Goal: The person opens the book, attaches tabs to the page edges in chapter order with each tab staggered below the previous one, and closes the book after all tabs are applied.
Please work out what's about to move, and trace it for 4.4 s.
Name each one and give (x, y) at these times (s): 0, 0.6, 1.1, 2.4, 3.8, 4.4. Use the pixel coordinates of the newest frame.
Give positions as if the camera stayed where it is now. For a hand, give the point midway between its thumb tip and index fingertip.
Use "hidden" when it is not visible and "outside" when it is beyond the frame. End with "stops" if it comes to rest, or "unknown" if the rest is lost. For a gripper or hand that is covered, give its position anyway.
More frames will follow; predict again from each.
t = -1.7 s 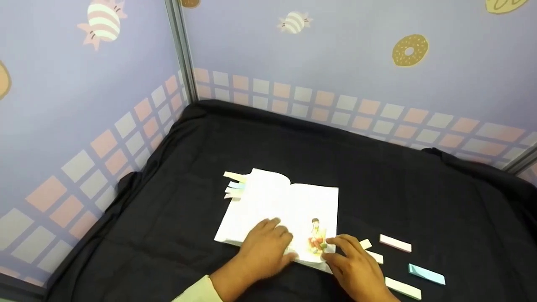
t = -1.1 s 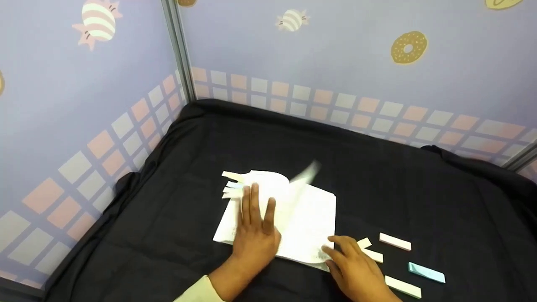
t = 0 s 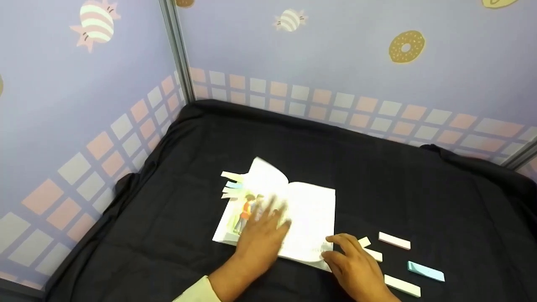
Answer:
left hand: (282, 220) (281, 216) (281, 238) (286, 225) (287, 249) (284, 223)
right hand: (321, 253) (320, 245) (321, 251) (320, 241) (321, 250) (320, 250)

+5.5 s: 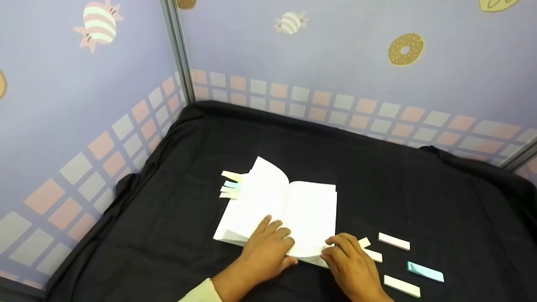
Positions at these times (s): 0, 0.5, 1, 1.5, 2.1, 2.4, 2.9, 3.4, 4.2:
left hand: (289, 248) (284, 217) (288, 247) (281, 213) (288, 250) (288, 221) (290, 227) (289, 238) (289, 244)

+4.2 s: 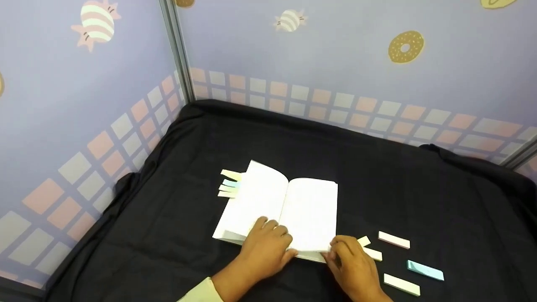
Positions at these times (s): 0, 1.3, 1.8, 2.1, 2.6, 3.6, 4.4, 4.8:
yellow sticky tab: (363, 242) (363, 242) (363, 242) (363, 242) (363, 242) (348, 246) (330, 225) (328, 223)
right hand: (325, 251) (344, 251) (413, 256) (414, 261) (412, 262) (349, 248) (329, 220) (328, 220)

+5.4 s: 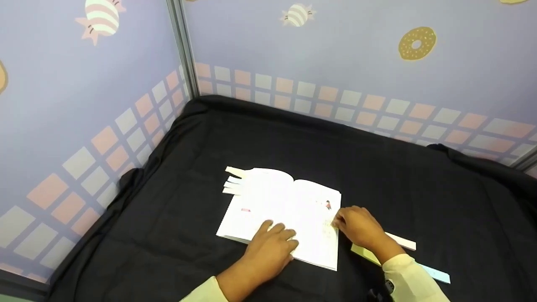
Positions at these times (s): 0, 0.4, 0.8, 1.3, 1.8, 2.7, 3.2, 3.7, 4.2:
yellow sticky tab: (335, 223) (277, 207) (229, 194) stops
left hand: (290, 248) (289, 248) (289, 248) (292, 234) (275, 208) (290, 243) (280, 206) (291, 245) (280, 209)
right hand: (331, 220) (330, 225) (333, 257) (332, 263) (320, 257) (324, 244) (324, 249) (322, 240) (323, 242)

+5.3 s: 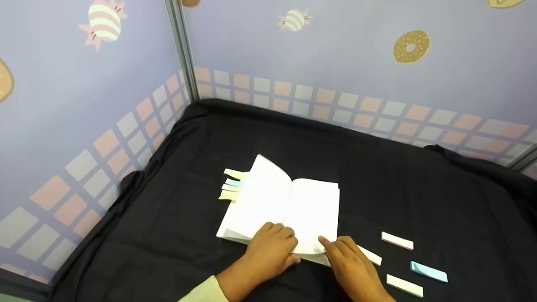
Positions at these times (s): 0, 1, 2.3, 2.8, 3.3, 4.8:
left hand: (291, 246) (291, 245) (283, 212) (291, 244) (273, 206) (292, 218)
right hand: (321, 240) (322, 239) (321, 242) (321, 240) (317, 251) (320, 251)

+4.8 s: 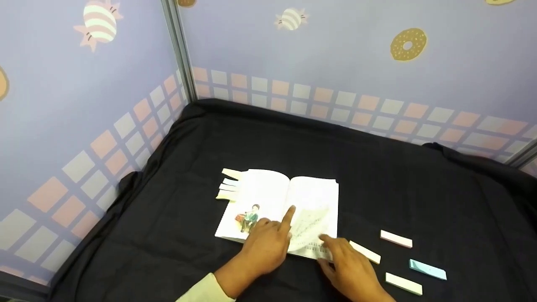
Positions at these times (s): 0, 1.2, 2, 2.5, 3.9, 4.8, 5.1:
blue sticky tab: hidden hidden hidden (415, 265) (343, 228) hidden hidden
left hand: (290, 218) (282, 242) stops
right hand: (318, 250) (317, 258) (415, 259) (417, 266) (328, 223) (324, 228) unknown

